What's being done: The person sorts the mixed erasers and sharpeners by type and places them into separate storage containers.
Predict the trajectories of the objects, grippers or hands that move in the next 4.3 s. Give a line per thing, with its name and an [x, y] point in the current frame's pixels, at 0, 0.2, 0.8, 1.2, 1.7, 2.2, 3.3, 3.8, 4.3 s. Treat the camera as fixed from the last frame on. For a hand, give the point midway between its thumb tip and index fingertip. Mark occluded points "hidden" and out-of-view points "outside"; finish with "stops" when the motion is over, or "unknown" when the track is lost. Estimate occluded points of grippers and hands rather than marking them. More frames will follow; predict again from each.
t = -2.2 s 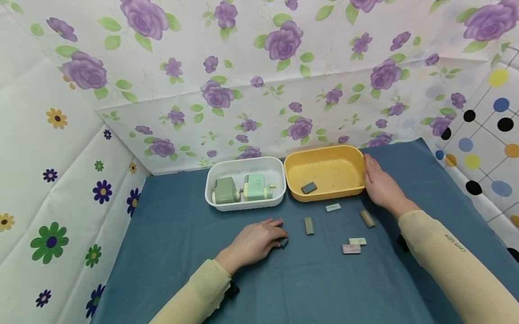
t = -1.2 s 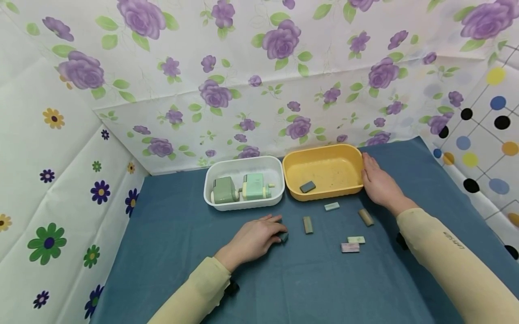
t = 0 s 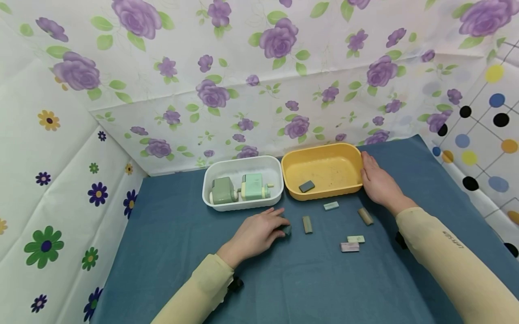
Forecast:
dark blue-gray eraser: [287, 230] [288, 229] [293, 224] [298, 217] [301, 206] [301, 196] [305, 179] stops
left hand: [284, 227] [285, 225] [292, 222] [295, 216] [298, 205] [298, 195] [302, 179] [300, 181] [296, 178]

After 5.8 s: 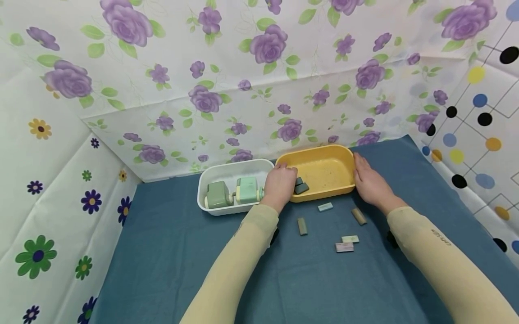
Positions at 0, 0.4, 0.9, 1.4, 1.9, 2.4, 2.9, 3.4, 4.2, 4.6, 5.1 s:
left hand: [286, 175] [290, 174] [295, 174] [293, 176] [299, 192] [298, 221] [296, 226] [304, 226] stops

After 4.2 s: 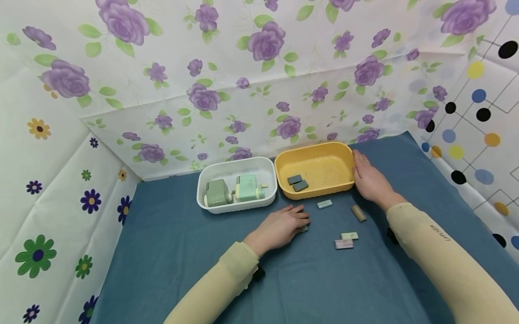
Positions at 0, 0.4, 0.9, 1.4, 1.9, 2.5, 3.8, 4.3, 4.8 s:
olive gray eraser: [304, 228] [304, 227] [303, 227] [303, 226] [302, 224] [295, 222] [298, 209] [297, 198] [297, 188]
left hand: [302, 224] [301, 224] [299, 224] [299, 223] [298, 222] [292, 219] [295, 208] [294, 198] [294, 188]

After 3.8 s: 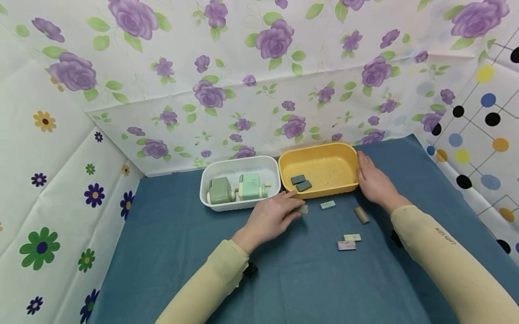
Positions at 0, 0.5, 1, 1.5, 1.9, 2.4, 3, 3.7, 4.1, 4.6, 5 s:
olive gray eraser: [302, 209] [301, 198] [301, 188] [299, 181] [295, 175] stops
left hand: [299, 208] [298, 197] [298, 188] [296, 180] [292, 175] [287, 171] [288, 171] [287, 170] [289, 166] [290, 165] [282, 165]

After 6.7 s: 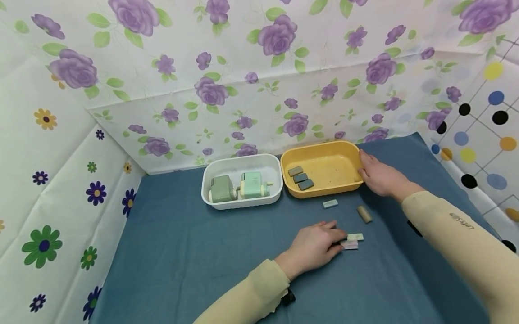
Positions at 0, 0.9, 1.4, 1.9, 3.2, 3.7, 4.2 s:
pink eraser: [349, 245] [351, 244] [350, 245] [349, 244] [327, 205] [331, 194] [329, 194]
left hand: [340, 240] [342, 243] [341, 242] [339, 240] [317, 206] [322, 195] [321, 196]

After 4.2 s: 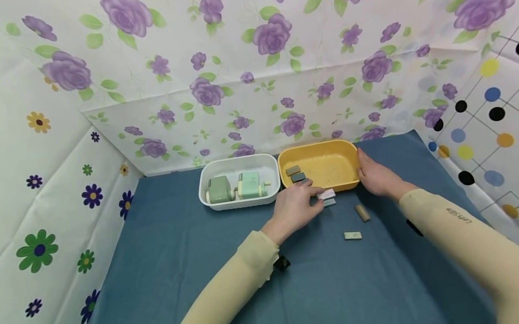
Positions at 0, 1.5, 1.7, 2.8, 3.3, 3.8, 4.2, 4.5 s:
pink eraser: [326, 193] [320, 175] [322, 176] [319, 182] stops
left hand: [319, 195] [314, 175] [317, 175] [314, 173] [310, 178] [303, 197] [312, 213] [324, 223]

